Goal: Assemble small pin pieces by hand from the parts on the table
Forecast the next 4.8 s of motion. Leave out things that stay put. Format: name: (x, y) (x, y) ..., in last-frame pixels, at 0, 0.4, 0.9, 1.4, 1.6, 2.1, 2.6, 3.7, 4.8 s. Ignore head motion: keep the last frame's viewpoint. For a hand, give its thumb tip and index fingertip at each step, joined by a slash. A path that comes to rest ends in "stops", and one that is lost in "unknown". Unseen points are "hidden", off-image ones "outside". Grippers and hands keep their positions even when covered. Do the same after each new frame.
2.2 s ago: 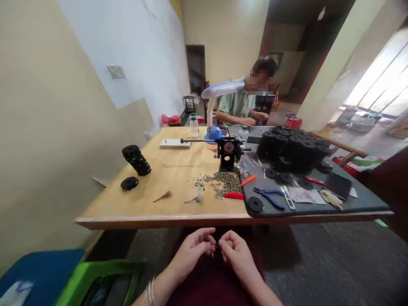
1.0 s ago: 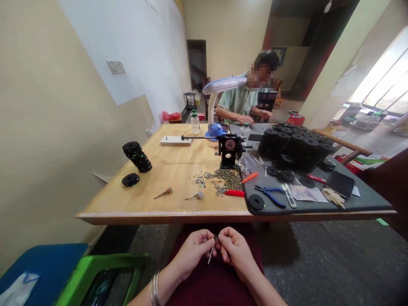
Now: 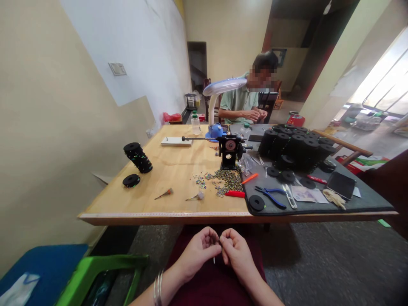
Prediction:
slim pin bundle with white stem: (214, 254) (213, 254) (211, 252) (211, 252) (211, 253) (210, 253) (210, 244) (211, 247) (205, 238)
left hand: (224, 247)/(218, 242) (222, 239)/(217, 241) (219, 235)/(214, 240) (219, 235)/(213, 240) (219, 236)/(213, 240) (218, 237)/(213, 241) (219, 241)/(215, 246) (223, 254)/(219, 248) (217, 238)/(218, 238)
right hand: (219, 234)/(222, 242) (220, 234)/(223, 243) (218, 238)/(223, 248) (218, 238)/(222, 248) (218, 238)/(222, 248) (217, 236)/(222, 247) (217, 235)/(219, 241) (226, 230)/(227, 238) (215, 241)/(218, 247)

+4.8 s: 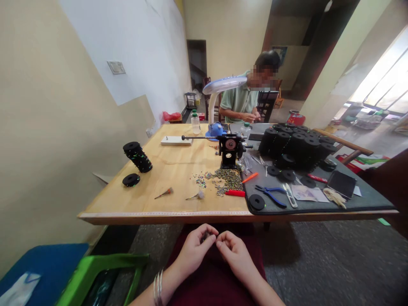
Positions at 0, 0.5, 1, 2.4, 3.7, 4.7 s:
slim pin bundle with white stem: (205, 237) hidden hidden hidden (186, 181) (186, 181)
gray-white fan-shaped pin bundle: (198, 196) (198, 196) (198, 196) (198, 196) (209, 225) (213, 235)
thin line with small beads and pin: (217, 238) (218, 239) (220, 240) hidden (224, 254) (221, 236)
left hand: (217, 237)/(218, 237) (206, 226)/(206, 227) (220, 232)/(219, 238) (195, 182)/(196, 182) (215, 230)/(213, 228) (224, 243)/(219, 240)
right hand: (215, 240)/(219, 246) (222, 248)/(226, 251) (218, 237)/(224, 245) (226, 214)/(229, 222) (226, 227)/(226, 236) (221, 229)/(223, 237)

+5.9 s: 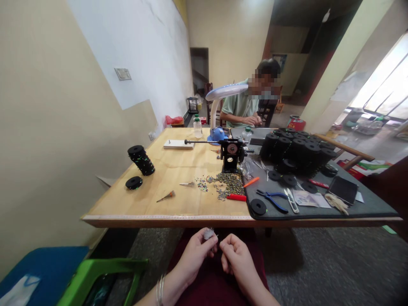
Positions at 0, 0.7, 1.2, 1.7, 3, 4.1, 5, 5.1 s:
gray-white fan-shaped pin bundle: (208, 235) (214, 242) (214, 242) (214, 240) (197, 236) (190, 198) stops
thin line with small beads and pin: (219, 244) (220, 241) (220, 242) (223, 242) hidden hidden (231, 231) hidden
left hand: (220, 237)/(214, 241) (224, 243)/(217, 249) (222, 243)/(217, 250) (223, 245)/(216, 250) (212, 239)/(205, 245) (189, 200)/(190, 199) (227, 228)/(224, 235) (226, 228)/(222, 235)
right hand: (218, 238)/(222, 250) (221, 235)/(222, 243) (220, 235)/(223, 244) (225, 232)/(226, 242) (222, 243)/(221, 250) (229, 230)/(231, 237) (238, 229)/(235, 233) (259, 220)/(256, 220)

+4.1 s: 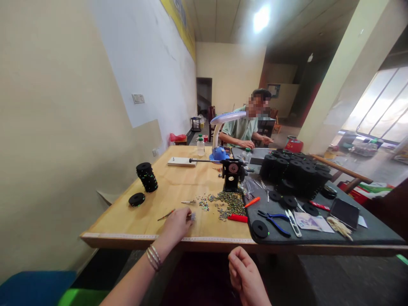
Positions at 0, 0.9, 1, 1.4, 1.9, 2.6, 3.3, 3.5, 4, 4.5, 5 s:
silver thread snips: (294, 224) (294, 224) (294, 224) (293, 222) (292, 220) (268, 243) (233, 273) (231, 273) (228, 268) (252, 254) (295, 221)
thin line with small beads and pin: hidden (233, 255) hidden hidden hidden hidden (225, 269) (225, 269) (225, 271) hidden hidden
left hand: (190, 220)/(192, 218) (228, 250)/(225, 259) (228, 251)/(223, 259) (224, 252)/(219, 261) (227, 259)/(221, 269) (229, 259)/(223, 267) (224, 267)/(223, 278) (224, 267)/(223, 278) (222, 270)/(224, 280) (226, 271)/(224, 279) (233, 272)/(225, 282)
right hand: (231, 253)/(232, 263) (240, 252)/(236, 257) (260, 242)/(257, 244) (269, 210)/(265, 210) (293, 224)/(293, 224) (275, 256)/(273, 242) (237, 266)/(229, 286) (236, 265)/(228, 284) (233, 265)/(229, 283) (253, 254)/(250, 264) (294, 221)/(294, 217)

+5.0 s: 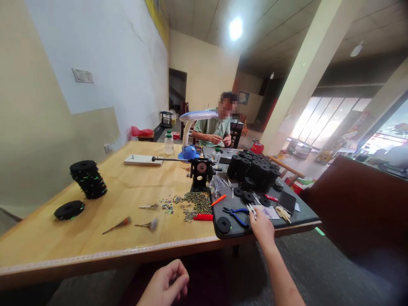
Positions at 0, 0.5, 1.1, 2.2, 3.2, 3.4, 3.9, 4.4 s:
left hand: (194, 272)/(185, 285) (195, 272)/(186, 286) (190, 267)/(186, 279) (110, 261)/(115, 262) (124, 273)/(136, 259) (124, 271)/(135, 255) (124, 269)/(135, 246) (123, 268)/(136, 249)
right hand: (252, 212)/(252, 209) (250, 213)/(249, 209) (240, 219)/(238, 212) (149, 244)/(147, 250) (146, 243)/(145, 248) (145, 243)/(144, 247) (149, 243)/(147, 247) (161, 242)/(158, 246)

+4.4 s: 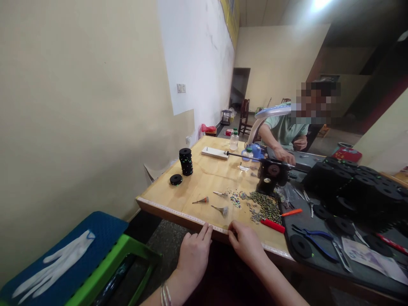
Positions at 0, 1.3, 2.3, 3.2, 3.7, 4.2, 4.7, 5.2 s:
left hand: (205, 238)/(212, 227) (244, 248)/(237, 257) (243, 248)/(238, 255) (249, 251)/(243, 259) (248, 251)/(242, 259) (246, 249)/(241, 256) (252, 255)/(245, 262) (248, 252)/(242, 259)
right hand: (231, 231)/(228, 234) (252, 260)/(247, 258) (253, 263)/(255, 271) (251, 261)/(250, 260) (250, 262)/(249, 267) (251, 266)/(250, 272) (253, 264)/(251, 266) (253, 265)/(251, 270)

